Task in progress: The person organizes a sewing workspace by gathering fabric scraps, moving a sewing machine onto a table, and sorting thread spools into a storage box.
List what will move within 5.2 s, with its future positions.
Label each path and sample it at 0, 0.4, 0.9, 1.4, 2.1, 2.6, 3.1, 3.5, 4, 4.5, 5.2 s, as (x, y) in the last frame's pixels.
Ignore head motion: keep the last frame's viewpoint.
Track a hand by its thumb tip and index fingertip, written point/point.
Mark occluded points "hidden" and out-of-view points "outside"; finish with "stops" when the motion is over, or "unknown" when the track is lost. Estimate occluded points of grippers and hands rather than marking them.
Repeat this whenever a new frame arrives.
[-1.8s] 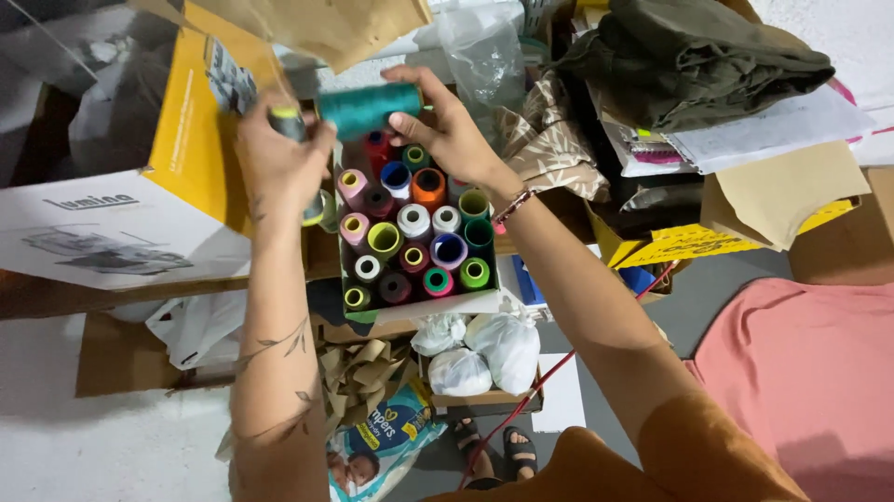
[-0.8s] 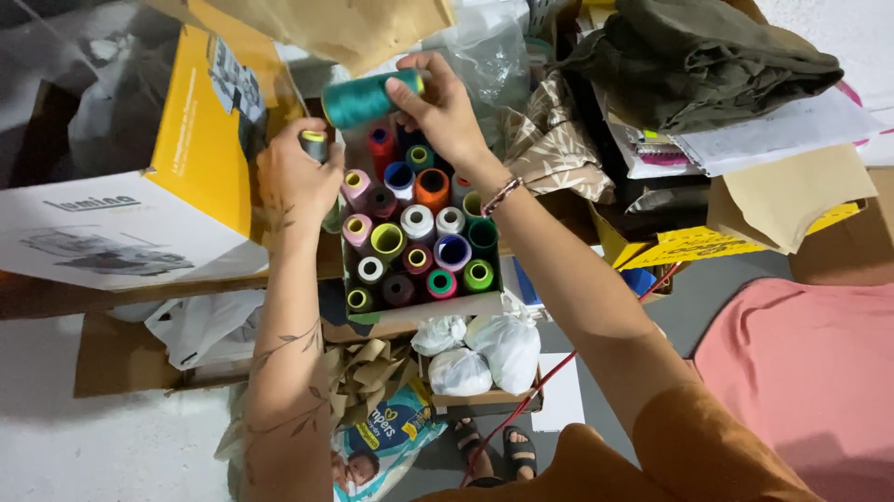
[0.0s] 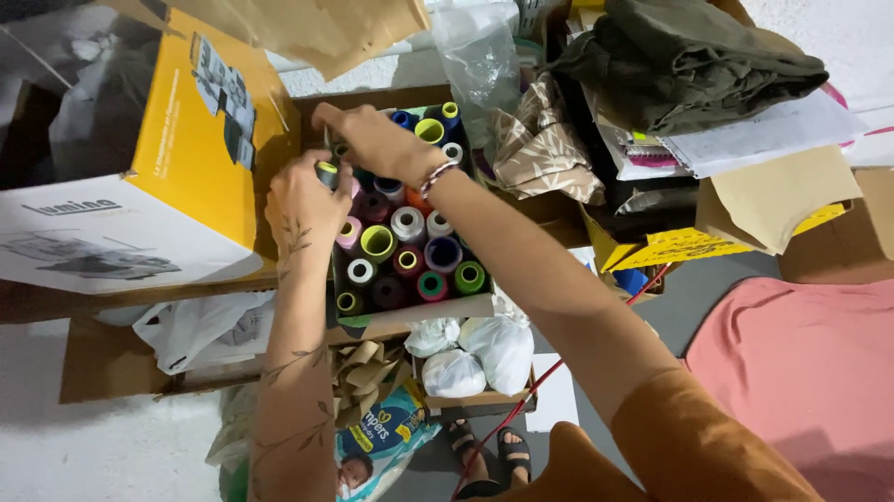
grey thread spool with yellow core: (327, 176) (340, 151) (365, 187) (368, 378) (380, 279) (435, 360) (637, 482) outside outside hidden hidden
green box of thread spools: (408, 216) (408, 216) (408, 216) (408, 216) (405, 153) (400, 159) (400, 159) hidden hidden hidden hidden
left hand: (342, 173)/(330, 157) (351, 158)/(346, 153) (383, 198)/(377, 181) (410, 369)/(401, 358) (404, 263)/(380, 252) (439, 303)/(438, 304) (616, 499)/(635, 413) outside outside unknown
right hand: (349, 161)/(323, 126) (411, 83)/(393, 84) (489, 147)/(469, 143) (497, 329)/(499, 328) (464, 248)/(468, 254) (453, 370)/(443, 371) (668, 486)/(660, 482) outside outside unknown

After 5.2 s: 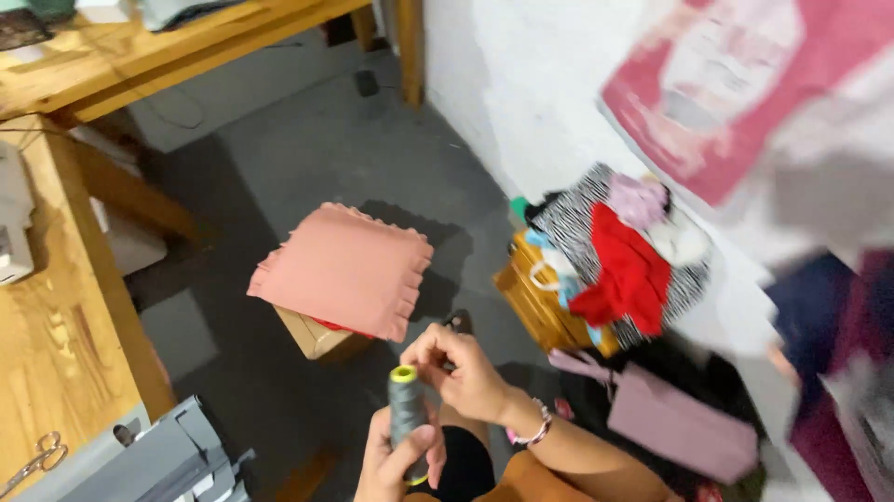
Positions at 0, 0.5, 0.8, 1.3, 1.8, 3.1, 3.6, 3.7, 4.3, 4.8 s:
grey thread spool with yellow core: (408, 423) (429, 127) (363, 36) outside outside outside stops
left hand: (438, 426)/(436, 453) (442, 111)/(434, 133) (377, 23)/(377, 35) outside outside outside outside outside outside outside
right hand: (411, 364)/(428, 367) (410, 87)/(420, 75) outside outside outside outside outside outside outside outside

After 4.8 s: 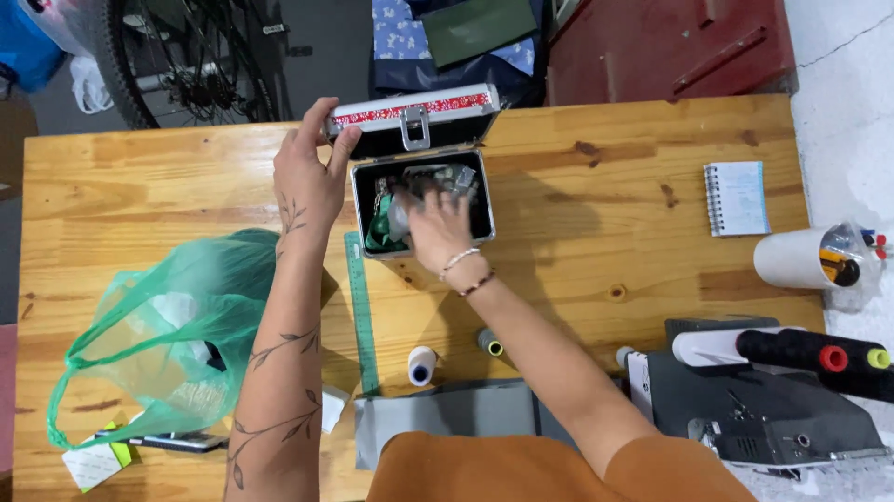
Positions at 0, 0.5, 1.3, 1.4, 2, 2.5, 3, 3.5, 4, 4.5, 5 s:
white thread spool with blue core: (420, 365) (420, 365) (420, 365) (420, 365) (415, 353) (416, 348) stops
red patterned case with metal trim: (418, 174) (423, 190) (424, 202) (422, 200) (424, 207) stops
left hand: (357, 125)/(335, 101) (377, 213)/(353, 186) (422, 265)/(435, 239) (421, 276)/(433, 241) (411, 350)/(410, 339) (426, 359)/(416, 333) (558, 457)/(558, 461) outside outside outside (358, 499)/outside
right hand: (408, 243)/(406, 206) (424, 240)/(423, 225) (434, 255)/(434, 267) (438, 265)/(439, 261) (484, 370)/(476, 367) (519, 408)/(509, 404) (637, 477)/(622, 457) (665, 492)/outside (586, 491)/outside outside/(453, 486) (365, 491)/(354, 467)

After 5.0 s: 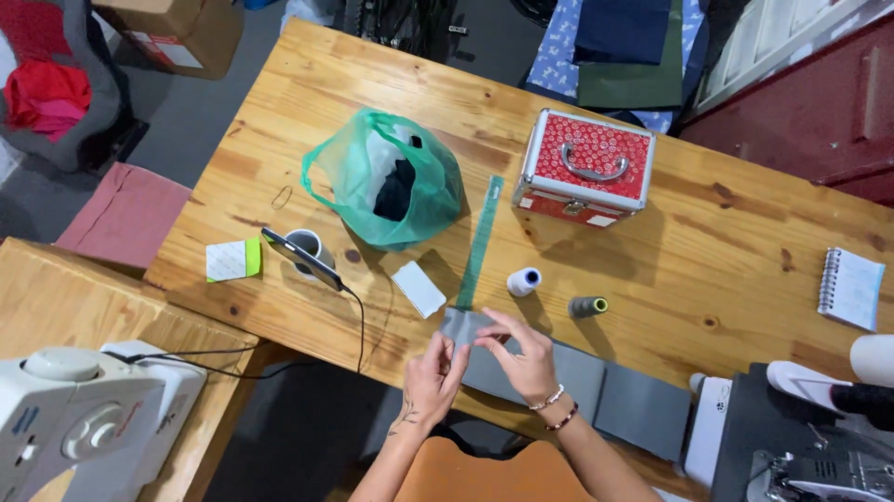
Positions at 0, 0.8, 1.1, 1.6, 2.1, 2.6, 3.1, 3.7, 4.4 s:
green plastic bag with dark straps: (387, 179) (402, 185) (403, 193) (403, 200) (405, 204) (399, 197) stops
left hand: (465, 348)/(448, 364) (412, 238)/(395, 240) (384, 236)/(344, 182) (396, 264)/(362, 186) (396, 260)/(351, 170) (428, 265)/(423, 246) (481, 405)/(490, 354) (480, 385)/(487, 358) (479, 387)/(487, 358)
right hand: (476, 341)/(484, 311) (430, 206)/(463, 162) (435, 211)/(457, 196) (411, 203)/(407, 166) (436, 207)/(438, 183) (446, 263)/(433, 242) (524, 376)/(532, 357) stops

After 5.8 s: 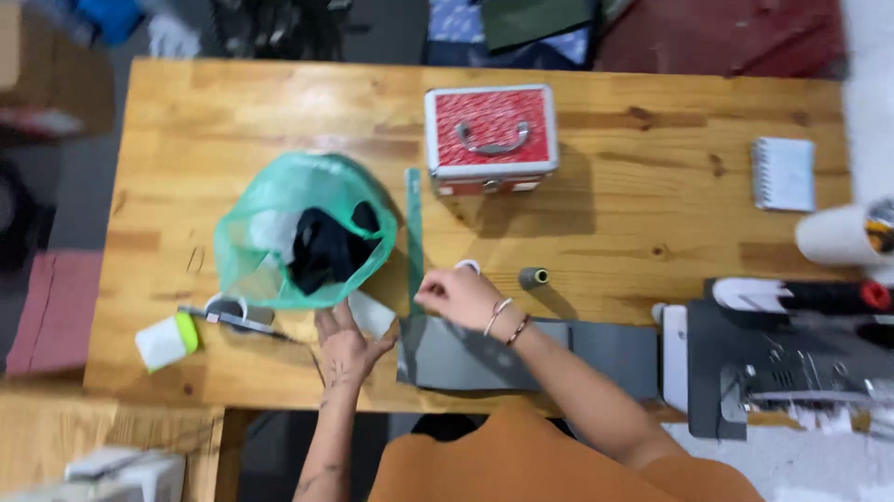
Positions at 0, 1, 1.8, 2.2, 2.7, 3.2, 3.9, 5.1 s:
small white cardboard bobbin box: (370, 314) (427, 363) (383, 489) (388, 492) (392, 471) (403, 461) (418, 420) (404, 458)
blue thread bobbin: hidden hidden hidden hidden hidden hidden (442, 455) (464, 407)
left hand: (394, 332)/(344, 290) (450, 396)/(386, 331) outside/(357, 416) outside/(355, 430) (399, 494)/(360, 443) (407, 482)/(371, 431) (399, 443)/(378, 391) (408, 501)/(370, 415)
right hand: (419, 297)/(422, 295) (449, 355)/(430, 327) (450, 466)/(446, 433) (453, 459)/(440, 448) (412, 447)/(402, 459) (432, 446)/(418, 450) (444, 447)/(445, 443) outside

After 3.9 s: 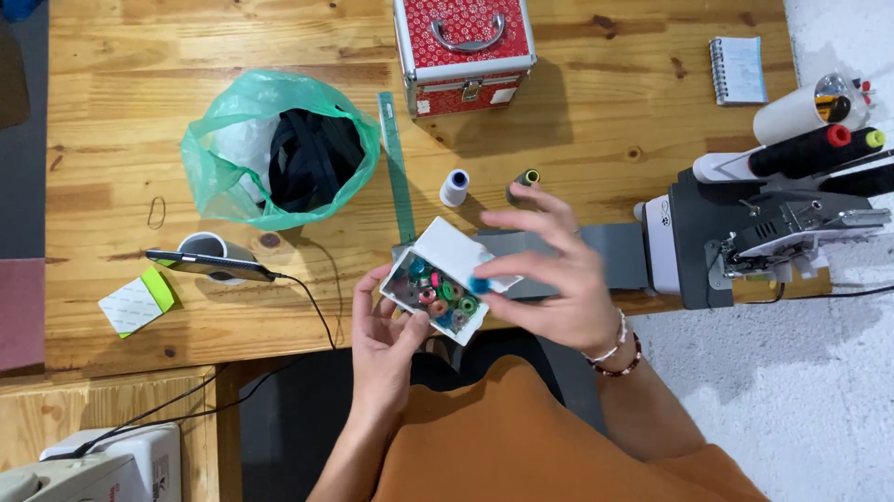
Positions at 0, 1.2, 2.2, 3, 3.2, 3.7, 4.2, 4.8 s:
small white cardboard bobbin box: (440, 289) (435, 311) (435, 314) (442, 319) (438, 316) (438, 317) (433, 313) (438, 307)
blue thread bobbin: (479, 284) (487, 266) stops
left hand: (424, 311)/(393, 271) (446, 350)/(392, 279) (449, 353)/(391, 287) (456, 357)/(398, 297) (448, 353)/(393, 291) (448, 357)/(397, 290) (444, 352)/(395, 285) (452, 345)/(392, 281)
right hand: (478, 286)/(479, 277) (466, 383)/(459, 341) (457, 373)/(475, 331) (427, 395)/(456, 292) (427, 393)/(445, 329) (435, 396)/(443, 313) (444, 377)/(447, 320) (464, 344)/(449, 321)

